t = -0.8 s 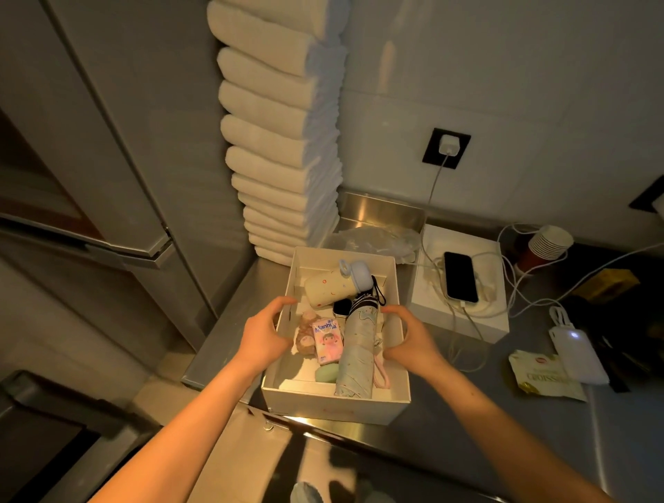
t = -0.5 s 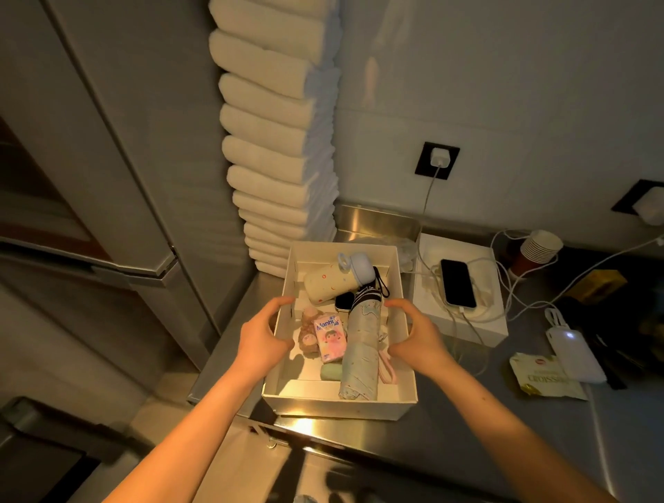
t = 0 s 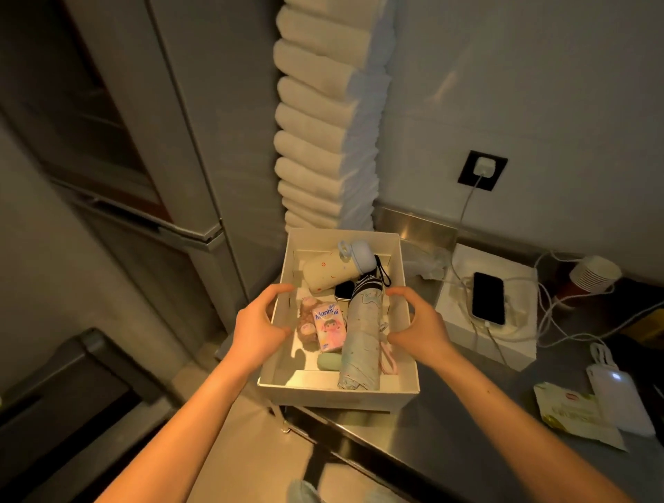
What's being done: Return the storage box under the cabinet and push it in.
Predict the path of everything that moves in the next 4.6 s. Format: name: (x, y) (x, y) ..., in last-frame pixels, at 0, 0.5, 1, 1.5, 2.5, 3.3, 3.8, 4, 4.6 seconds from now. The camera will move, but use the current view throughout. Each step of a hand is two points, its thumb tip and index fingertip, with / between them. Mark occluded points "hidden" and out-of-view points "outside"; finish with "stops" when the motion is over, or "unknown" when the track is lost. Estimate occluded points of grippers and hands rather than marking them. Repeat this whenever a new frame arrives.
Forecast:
white storage box with assorted items: (340, 319) (330, 416) outside outside outside (351, 496) (349, 486) (348, 478) (348, 474)
left hand: (289, 332)/(297, 289) (283, 471)/(262, 416) outside outside outside outside/(323, 493) (328, 495)/(321, 486) (327, 484)/(316, 471) (328, 477)/(314, 468)
right hand: (383, 335)/(384, 293) (378, 407)/(363, 354) outside outside outside/(345, 486) (372, 488)/(361, 459) (367, 477)/(356, 449) (364, 470)/(353, 444) (361, 462)/(353, 441)

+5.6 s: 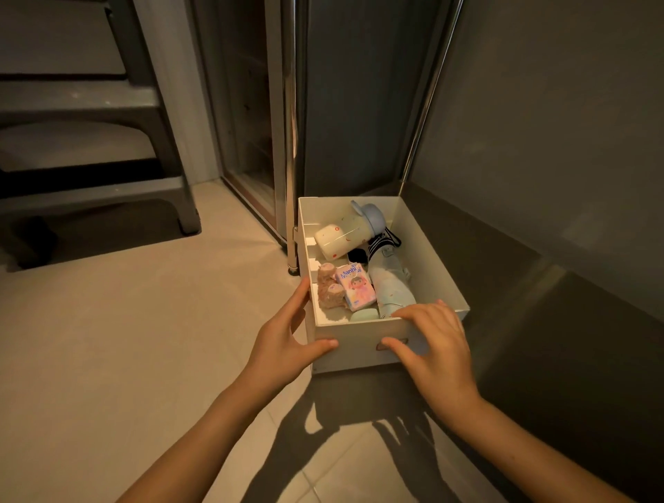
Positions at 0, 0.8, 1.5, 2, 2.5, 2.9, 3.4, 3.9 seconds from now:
white storage box with assorted items: (369, 280) (375, 260) (378, 254) (382, 244) (392, 236) stops
left hand: (336, 341)/(309, 274) (357, 307)/(324, 253) (360, 305)/(332, 258) (389, 295)/(352, 251) (418, 284)/(377, 248) (407, 293)/(379, 259) (383, 267)/(354, 236) (384, 267)/(355, 236)
right hand: (384, 337)/(392, 317) (395, 296)/(404, 286) (379, 298)/(436, 280) (400, 290)/(442, 263) (421, 283)/(457, 252) (405, 301)/(447, 260) (388, 289)/(442, 253) (394, 284)/(440, 251)

